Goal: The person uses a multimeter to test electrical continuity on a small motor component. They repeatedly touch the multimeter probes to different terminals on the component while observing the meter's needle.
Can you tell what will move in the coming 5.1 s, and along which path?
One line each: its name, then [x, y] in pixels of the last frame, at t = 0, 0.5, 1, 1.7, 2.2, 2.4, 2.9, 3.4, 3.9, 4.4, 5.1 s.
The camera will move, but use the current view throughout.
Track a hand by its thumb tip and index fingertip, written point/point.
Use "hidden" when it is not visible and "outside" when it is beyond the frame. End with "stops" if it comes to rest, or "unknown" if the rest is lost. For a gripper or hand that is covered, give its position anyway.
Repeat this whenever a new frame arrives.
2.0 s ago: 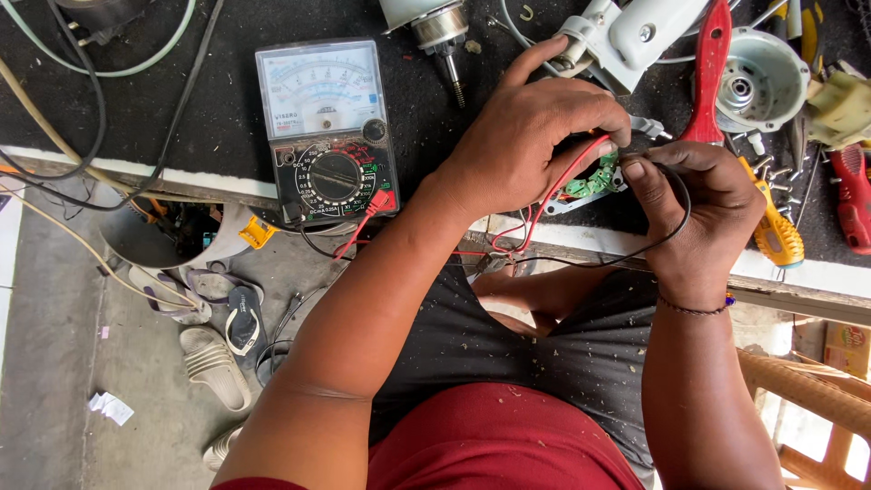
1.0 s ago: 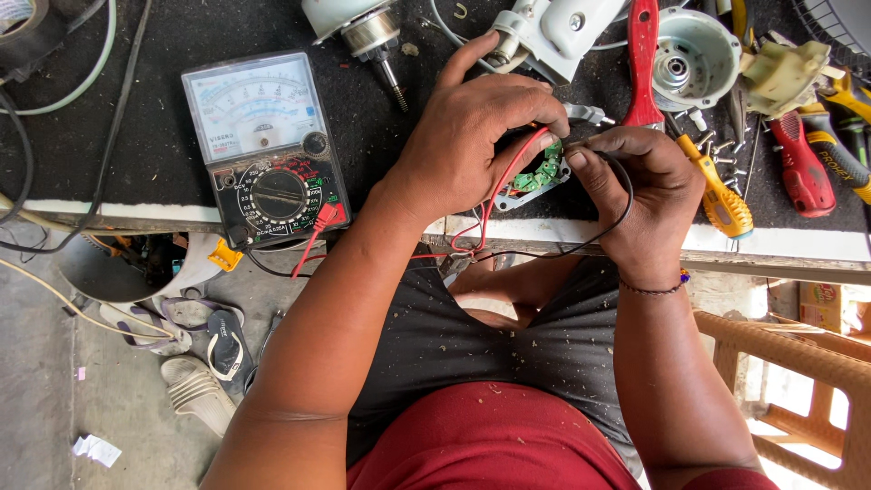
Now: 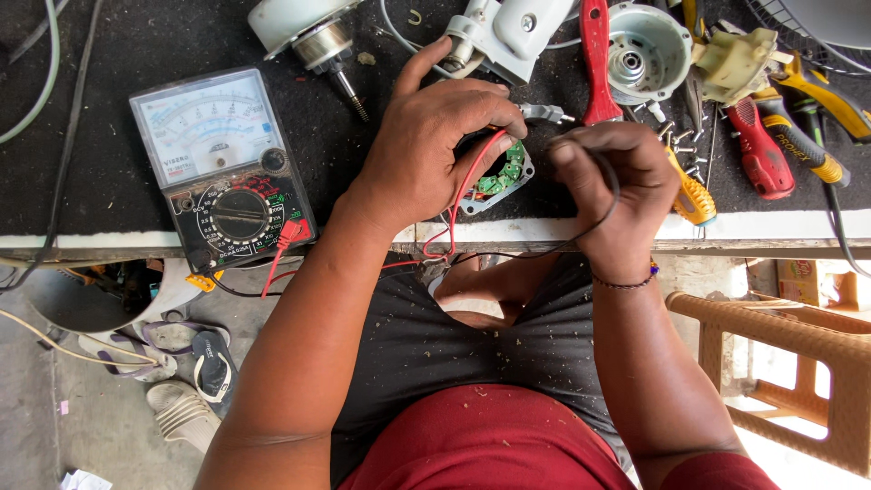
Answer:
red multimeter probe with lead: [483, 150] [466, 138] [438, 214] [463, 216] [464, 214] [464, 212] [465, 210] [466, 209] [439, 195] [473, 185] [463, 181]
black multimeter probe with lead: [585, 150] [579, 157] [566, 172] [563, 130] [574, 136] [572, 151] [586, 178] [522, 231] [594, 172] [583, 171] [570, 179]
left hand: [512, 132]/[516, 132] [486, 99]/[498, 97] [444, 194]/[458, 186] [461, 205]/[483, 195] [465, 202]/[481, 191] [464, 200]/[481, 191] [464, 197]/[482, 188] [466, 199]/[481, 188] [472, 184]/[476, 167] [507, 174]/[510, 163] [505, 169]/[509, 159]
right hand: [558, 149]/[582, 151] [563, 159]/[588, 156] [540, 175]/[560, 159] [536, 129]/[555, 124] [545, 136]/[564, 131] [548, 164]/[559, 143] [566, 176]/[587, 173] [524, 228]/[510, 223] [576, 173]/[574, 151] [566, 175]/[579, 173] [551, 186]/[564, 178]

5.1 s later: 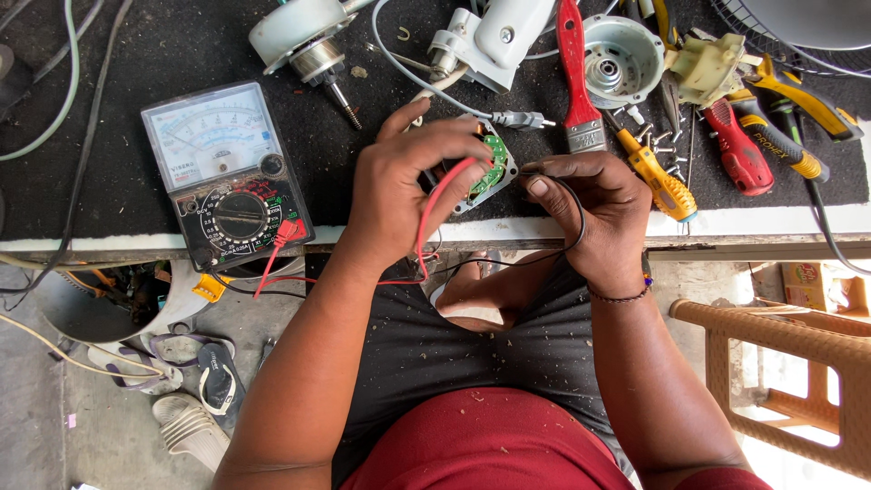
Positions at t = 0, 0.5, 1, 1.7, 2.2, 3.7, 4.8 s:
red multimeter probe with lead: [446, 178] [433, 155] [443, 174] [450, 184] [447, 175] [449, 180] [453, 182]
black multimeter probe with lead: [550, 177] [522, 213] [549, 152] [549, 185] [545, 188] [527, 188] [518, 191]
left hand: [485, 166]/[488, 156] [459, 144]/[462, 130] [476, 164]/[480, 150] [480, 163]/[489, 162] [476, 158]/[487, 153] [479, 159]/[489, 157] [480, 167]/[492, 158]
right hand: [532, 184]/[545, 176] [468, 223]/[494, 182] [508, 140]/[529, 127] [533, 193]/[562, 186] [527, 195]/[548, 187] [509, 195]/[524, 185] [506, 192]/[521, 187]

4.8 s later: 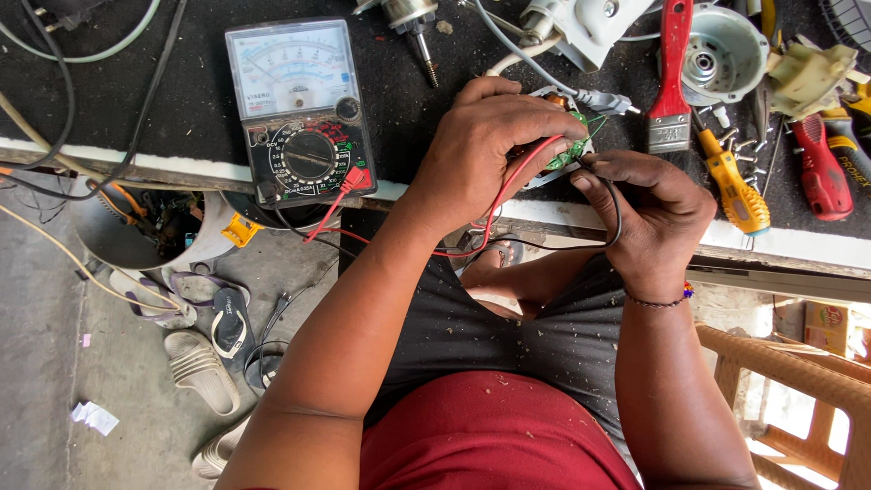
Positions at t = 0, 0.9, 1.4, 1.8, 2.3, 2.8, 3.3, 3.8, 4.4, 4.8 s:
red multimeter probe with lead: [533, 154] [531, 160] [526, 152] [527, 144] [540, 117] [488, 146] [554, 5] stops
black multimeter probe with lead: [596, 174] [607, 169] [606, 175] [611, 173] [656, 164] [649, 163] [589, 180] stops
left hand: [567, 142]/[581, 135] [573, 159]/[586, 146] [563, 141]/[574, 137] [564, 129]/[577, 123] [507, 122]/[572, 70] [492, 0]/outside [586, 116]/[584, 111] [590, 133]/[592, 121] [590, 128]/[591, 124] [586, 129]/[580, 132]
right hand: [578, 175]/[596, 172] [587, 175]/[609, 171] [588, 178]/[608, 177] [594, 174]/[616, 172] [663, 171]/[652, 126] outside [638, 109]/[637, 90] [604, 122]/[615, 130] [623, 115]/[615, 119] [616, 112]/[618, 133]

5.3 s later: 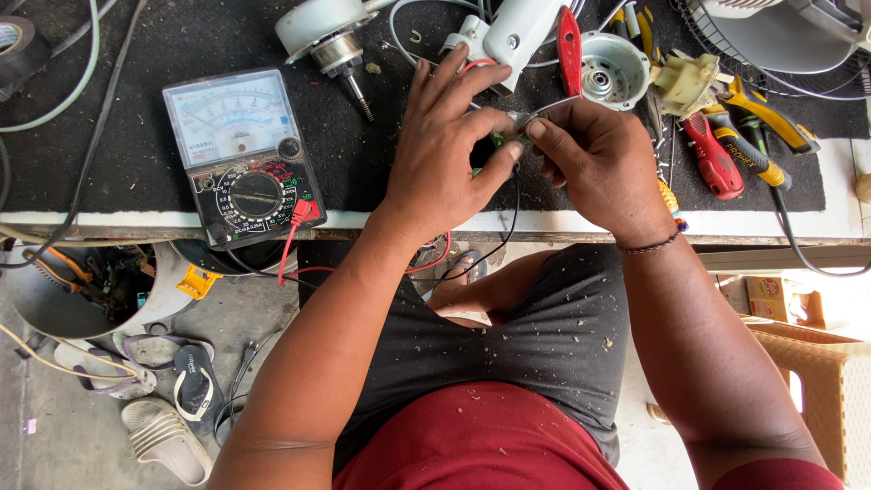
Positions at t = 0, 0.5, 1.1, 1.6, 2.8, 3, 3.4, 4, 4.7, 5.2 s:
thin metal blade: [551, 106] [534, 122] [529, 131] [528, 127] [529, 141] [530, 138] [528, 139] [529, 135] [527, 135] hidden
left hand: [516, 146]/[509, 134] [518, 146]/[516, 151] [516, 148]/[518, 151] [518, 147]/[515, 154] [521, 149]/[521, 154] [521, 150]/[519, 154] [522, 152]/[521, 152] [519, 152]/[518, 149] stops
right hand: [532, 122]/[537, 145] [530, 126]/[542, 143] [544, 116]/[534, 133] [537, 126]/[534, 124] [537, 142]/[527, 128] [534, 140]/[531, 131] [535, 139]/[535, 132] [531, 136]/[535, 142] [535, 137]/[539, 140] [649, 117]/[657, 102]

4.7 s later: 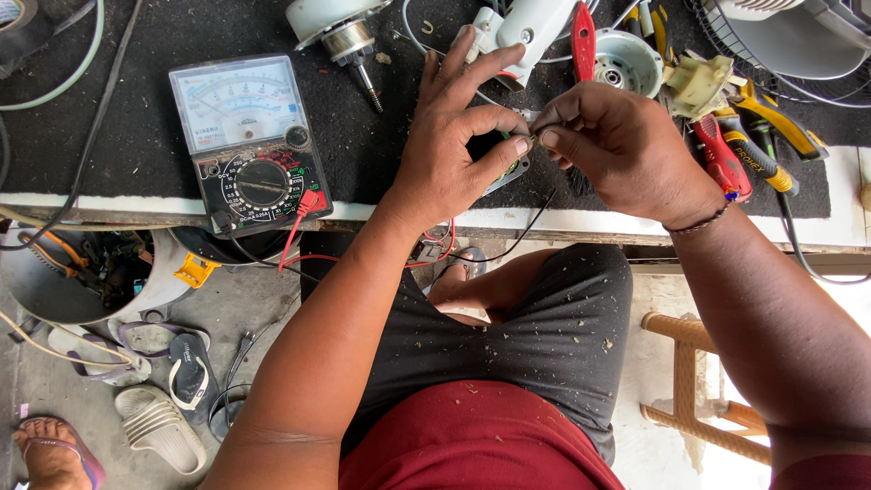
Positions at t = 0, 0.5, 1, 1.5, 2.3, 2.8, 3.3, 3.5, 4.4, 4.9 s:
left hand: [526, 141]/[524, 145] [522, 141]/[523, 142] [519, 141]/[520, 142] [519, 142]/[519, 142] [513, 136]/[520, 120] [530, 144]/[527, 141] [522, 136]/[522, 135] [519, 135]/[525, 130] [528, 146]/[528, 141] [525, 144]/[524, 138]
right hand: [546, 134]/[549, 137] [661, 118]/[669, 103] [641, 189]/[656, 165] [640, 184]/[657, 158] [541, 139]/[535, 134] [545, 147]/[540, 142] [543, 141]/[538, 141] [544, 140]/[536, 140] [545, 150]/[544, 142] [544, 147]/[544, 142]

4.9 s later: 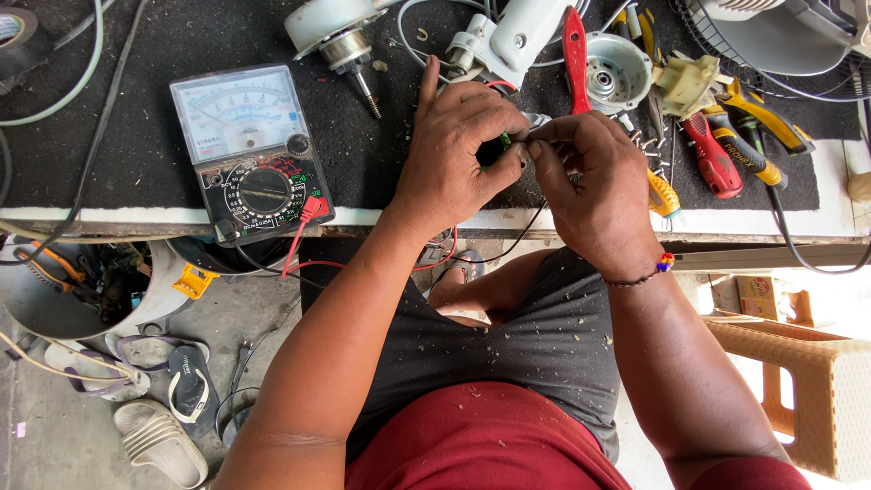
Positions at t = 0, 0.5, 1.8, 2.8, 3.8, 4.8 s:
right hand: [541, 147]/[541, 143] [534, 145]/[537, 139] [557, 142]/[554, 128] [550, 141]/[538, 143] [543, 143]/[542, 130] [538, 143]/[545, 136]

